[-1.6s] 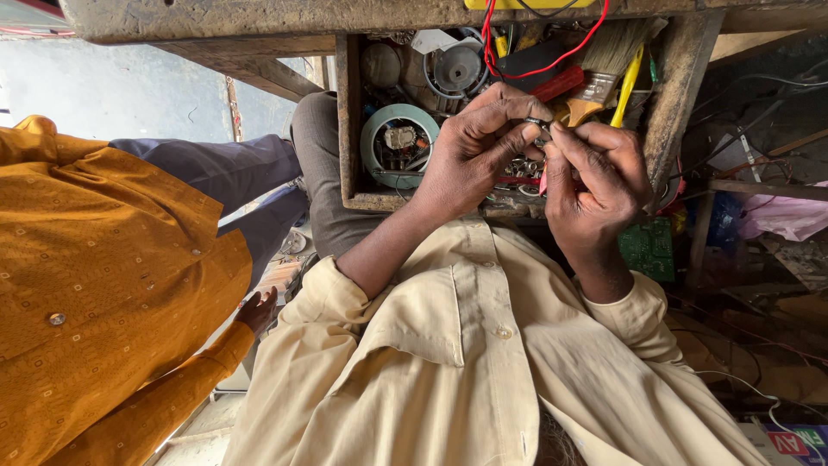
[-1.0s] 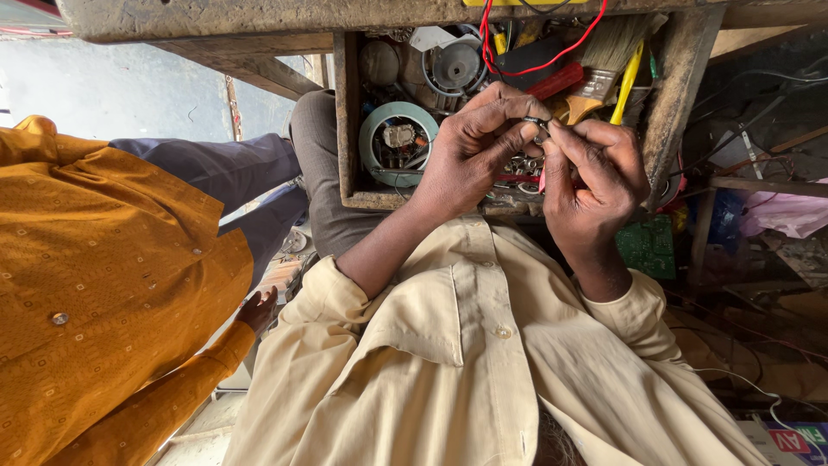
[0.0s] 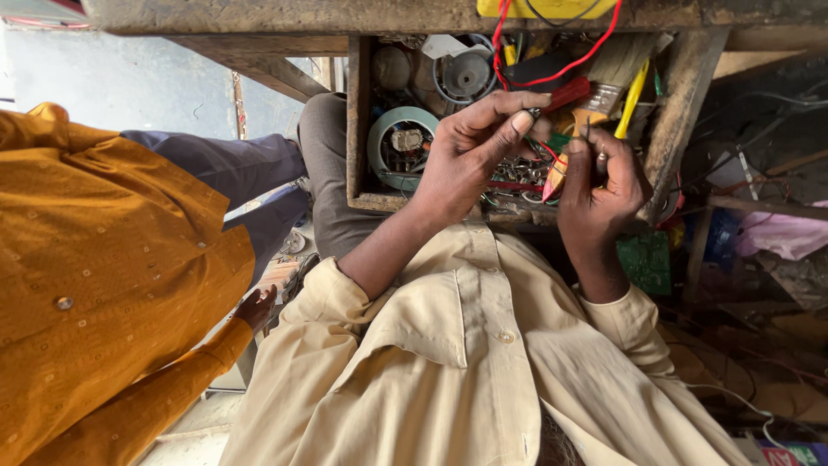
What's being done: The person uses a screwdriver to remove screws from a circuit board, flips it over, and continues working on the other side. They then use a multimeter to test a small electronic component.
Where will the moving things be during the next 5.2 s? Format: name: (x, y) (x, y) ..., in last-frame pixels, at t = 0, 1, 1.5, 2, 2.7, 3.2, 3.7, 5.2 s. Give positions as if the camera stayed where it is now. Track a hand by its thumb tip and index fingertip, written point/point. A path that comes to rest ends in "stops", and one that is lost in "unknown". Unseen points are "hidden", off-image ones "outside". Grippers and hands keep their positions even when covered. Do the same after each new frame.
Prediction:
blue cylindrical capacitor: hidden hidden hidden outside outside outside (611, 129) (485, 156)
thin metal scraping blade: (585, 132) (584, 152) (604, 146) (608, 142) (613, 136) (613, 136) hidden (603, 113)
left hand: (524, 122)/(543, 102) (45, 76)/(72, 71) (278, 38)/(238, 19) (337, 34)/outside (332, 40)/outside (339, 44)/outside (419, 124)/(368, 85) (487, 164)/(494, 153)
right hand: (578, 140)/(585, 134) (562, 139)/(567, 136) (588, 144)/(606, 127) (649, 114)/(714, 77) outside outside (605, 146)/(627, 122) (591, 135)/(616, 116)

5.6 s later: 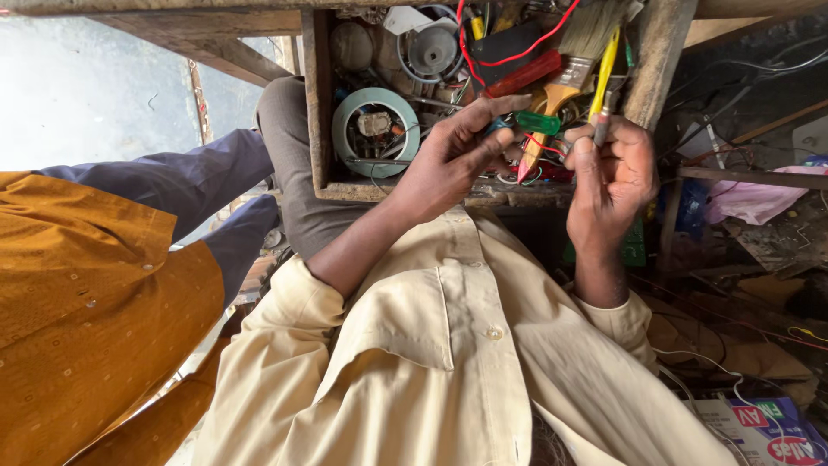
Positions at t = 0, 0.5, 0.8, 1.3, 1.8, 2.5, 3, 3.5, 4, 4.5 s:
blue cylindrical capacitor: (499, 126) (495, 130) (495, 136) (492, 137) (484, 130) (484, 131) (479, 129) (479, 128) (475, 124) (472, 119)
thin metal scraping blade: (602, 123) (559, 145) (549, 140) (541, 142) (525, 139) hidden hidden hidden hidden hidden
left hand: (507, 134)/(526, 99) (504, 147)/(521, 112) (506, 152)/(523, 120) (504, 153)/(515, 125) (495, 147)/(505, 113) (496, 150)/(503, 116) (494, 147)/(503, 114) (496, 145)/(502, 109) (490, 139)/(497, 109) (490, 137)/(498, 102)
right hand: (582, 139)/(594, 127) (541, 144)/(547, 136) (533, 141)/(543, 131) (530, 142)/(538, 125) (523, 141)/(529, 112) (517, 144)/(523, 117) (537, 142)/(539, 120) (519, 146)/(526, 123) (508, 151)/(515, 131) (521, 143)/(525, 124)

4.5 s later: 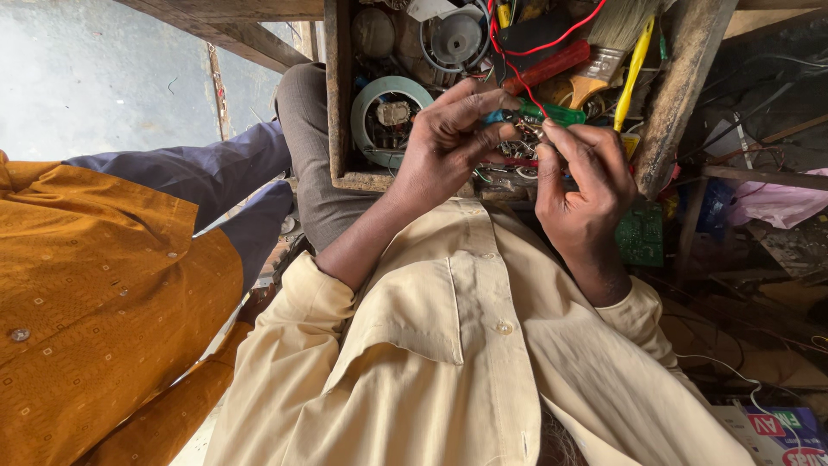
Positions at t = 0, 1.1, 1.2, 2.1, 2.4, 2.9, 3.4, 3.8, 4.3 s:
blue cylindrical capacitor: (494, 116) (497, 125) (497, 125) (439, 102) (448, 107) (463, 105) (558, 116) (547, 116) (521, 92)
round yellow flux tin: hidden hidden hidden hidden outside outside (578, 87) (557, 92) (621, 51)
left hand: (511, 134)/(521, 99) (513, 143)/(522, 110) (513, 142)/(522, 111) (453, 116)/(449, 89) (453, 123)/(450, 91) (463, 123)/(461, 89) (555, 138)/(552, 93) (547, 140)/(538, 96) (524, 115)/(515, 72)
right hand: (543, 142)/(548, 122) (535, 146)/(538, 126) (535, 146)/(539, 126) (635, 86)/(673, 51) outside outside (553, 126)/(661, 69) (546, 133)/(631, 84) (582, 85)/(702, 31)

